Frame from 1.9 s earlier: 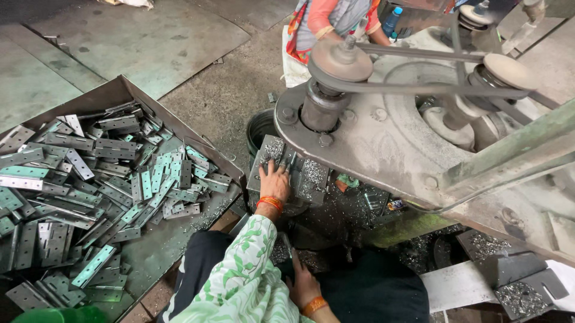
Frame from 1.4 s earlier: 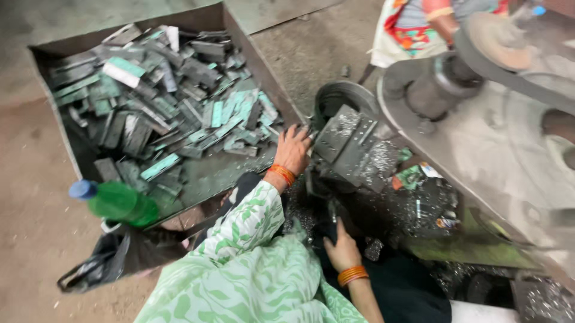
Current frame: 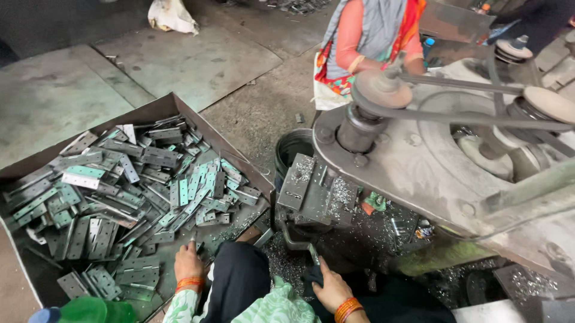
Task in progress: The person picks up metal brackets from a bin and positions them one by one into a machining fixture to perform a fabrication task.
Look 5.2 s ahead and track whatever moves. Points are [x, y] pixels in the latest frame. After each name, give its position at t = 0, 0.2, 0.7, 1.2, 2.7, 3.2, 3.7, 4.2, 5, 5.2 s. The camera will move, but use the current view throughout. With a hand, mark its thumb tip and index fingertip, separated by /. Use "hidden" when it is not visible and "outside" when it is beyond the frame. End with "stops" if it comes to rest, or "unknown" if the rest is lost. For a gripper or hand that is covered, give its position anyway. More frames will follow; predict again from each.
steel hinge with holes: [195, 246] [209, 207] [314, 203] [315, 197] [315, 186] [315, 184] [317, 182] [316, 180] [313, 207] [313, 207]
left hand: [201, 258]/[194, 244] [217, 218]/[205, 203] [316, 233]/[319, 220] [306, 220]/[309, 208] [309, 201]/[310, 196] [311, 199]/[310, 193] [310, 195]/[311, 188] [311, 195]/[311, 187] [303, 234]/[302, 225] [302, 229]/[305, 216]
right hand: [313, 284]/[322, 254] [311, 284]/[320, 253] [314, 287]/[321, 256] [311, 283]/[321, 254] [309, 286]/[319, 258] [307, 295]/[317, 262] [305, 300]/[314, 266] [302, 302]/[315, 269] [312, 285]/[323, 255] [312, 286]/[323, 257]

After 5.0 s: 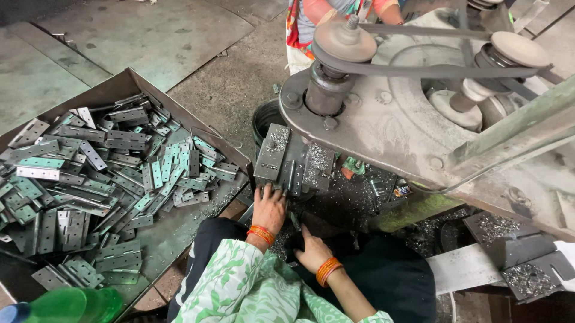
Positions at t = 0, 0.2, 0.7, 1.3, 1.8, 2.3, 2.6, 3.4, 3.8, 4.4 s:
steel hinge with holes: [291, 177] [291, 176] [298, 195] [295, 171] [290, 165] [294, 159] [293, 157] [294, 150] [293, 149] [293, 143]
bent metal lever handle: [296, 222] [294, 222] [296, 223] [296, 223] [291, 234] [290, 226] [291, 233] [292, 223] [291, 229] [291, 233]
left hand: [283, 204]/[282, 195] [281, 199]/[284, 186] [280, 194]/[275, 187] [289, 194]/[288, 184] [285, 190]/[284, 181] [287, 178]/[287, 169] [286, 178]/[287, 167] [289, 170]/[290, 162] stops
right hand: [296, 251]/[305, 222] [295, 252]/[304, 224] [310, 211]/[317, 194] [302, 198]/[300, 185] [290, 266]/[301, 237] [293, 261]/[301, 231] [292, 268]/[303, 235] [297, 255]/[303, 226] [294, 258]/[301, 229] [290, 263]/[300, 233]

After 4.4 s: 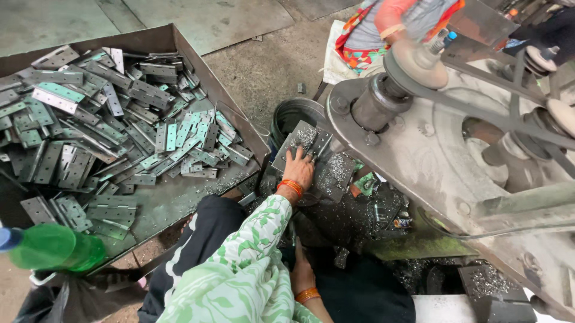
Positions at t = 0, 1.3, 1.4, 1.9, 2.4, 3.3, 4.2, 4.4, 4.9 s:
steel hinge with holes: [112, 209] hidden hidden [191, 197] [193, 195] [319, 178] [318, 165] [319, 161] [319, 159]
left hand: [310, 168]/[312, 162] [178, 203]/[168, 192] [178, 204]/[162, 192] [184, 208]/[171, 196] [177, 198]/[154, 185] [298, 204]/[314, 194] [302, 190]/[302, 185] stops

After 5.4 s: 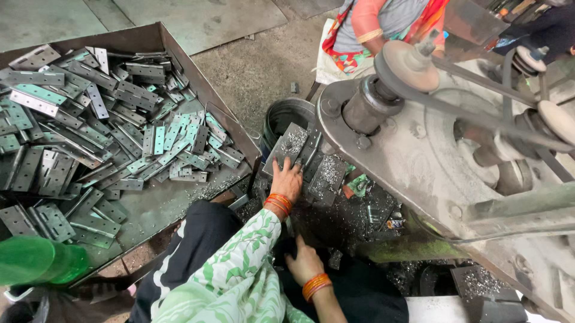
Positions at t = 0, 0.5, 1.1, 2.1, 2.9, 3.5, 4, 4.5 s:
steel hinge with holes: [310, 153] [313, 154] [310, 152] [307, 172] [304, 193] [303, 176] [305, 168] [308, 167]
left hand: [299, 178]/[299, 171] [302, 170]/[302, 166] [299, 173]/[300, 165] [292, 196]/[291, 191] [287, 191]/[288, 180] [291, 186]/[292, 174] [298, 186]/[296, 181] [298, 186]/[299, 177]
right hand: [288, 257]/[301, 232] [287, 254]/[300, 230] [283, 261]/[297, 233] [287, 255]/[301, 228] [319, 215]/[328, 201] [305, 200]/[308, 187] [287, 255]/[301, 230] [283, 265]/[300, 237]

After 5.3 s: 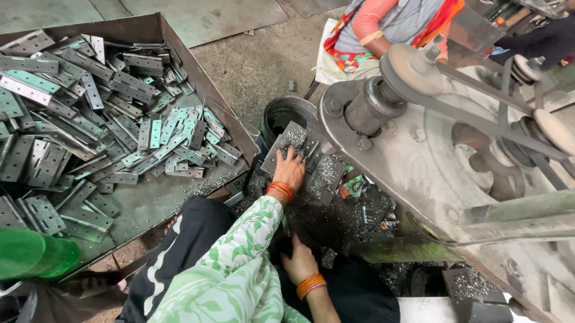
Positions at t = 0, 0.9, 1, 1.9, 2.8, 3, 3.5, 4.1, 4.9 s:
steel hinge with holes: hidden hidden hidden [98, 210] [144, 199] [168, 173] [305, 177] [311, 160] [310, 161]
bent metal lever handle: [287, 225] [282, 233] [280, 233] [289, 230] [291, 227] [290, 227] [295, 228] [287, 231] [284, 238]
left hand: [302, 168]/[301, 163] [298, 170]/[299, 163] [298, 170]/[301, 161] [122, 224]/[110, 210] [147, 208]/[156, 192] [169, 192]/[172, 173] [297, 184]/[300, 169] [298, 187]/[297, 179] [298, 179]/[300, 170]
right hand: [284, 257]/[297, 232] [268, 264]/[287, 238] [271, 265]/[290, 237] [288, 258]/[299, 231] [288, 257]/[301, 230] [286, 259]/[299, 230] [290, 261]/[304, 232] [281, 262]/[296, 234] [273, 265]/[291, 236]

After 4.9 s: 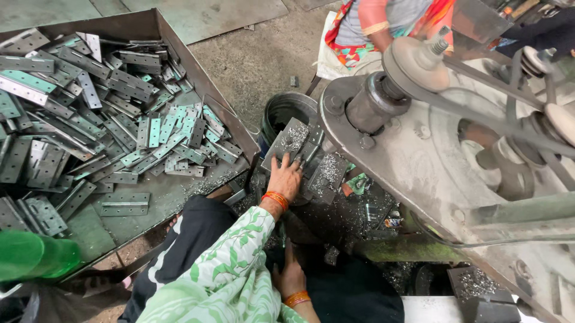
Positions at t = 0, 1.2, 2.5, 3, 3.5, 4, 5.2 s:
steel hinge with holes: [310, 156] [313, 148] [306, 197] [309, 175] [306, 164] [307, 162] [310, 148]
bent metal lever handle: [283, 235] [282, 235] [292, 224] [292, 224] [290, 223] stops
left hand: [297, 174]/[300, 165] [302, 162]/[303, 155] [290, 196]/[295, 183] [285, 179]/[291, 162] [295, 184]/[294, 179] [294, 179]/[296, 171] [298, 169]/[299, 164]
right hand: [273, 262]/[291, 233] [266, 268]/[284, 241] [311, 221]/[324, 203] [317, 196]/[319, 187] [285, 254]/[299, 228] stops

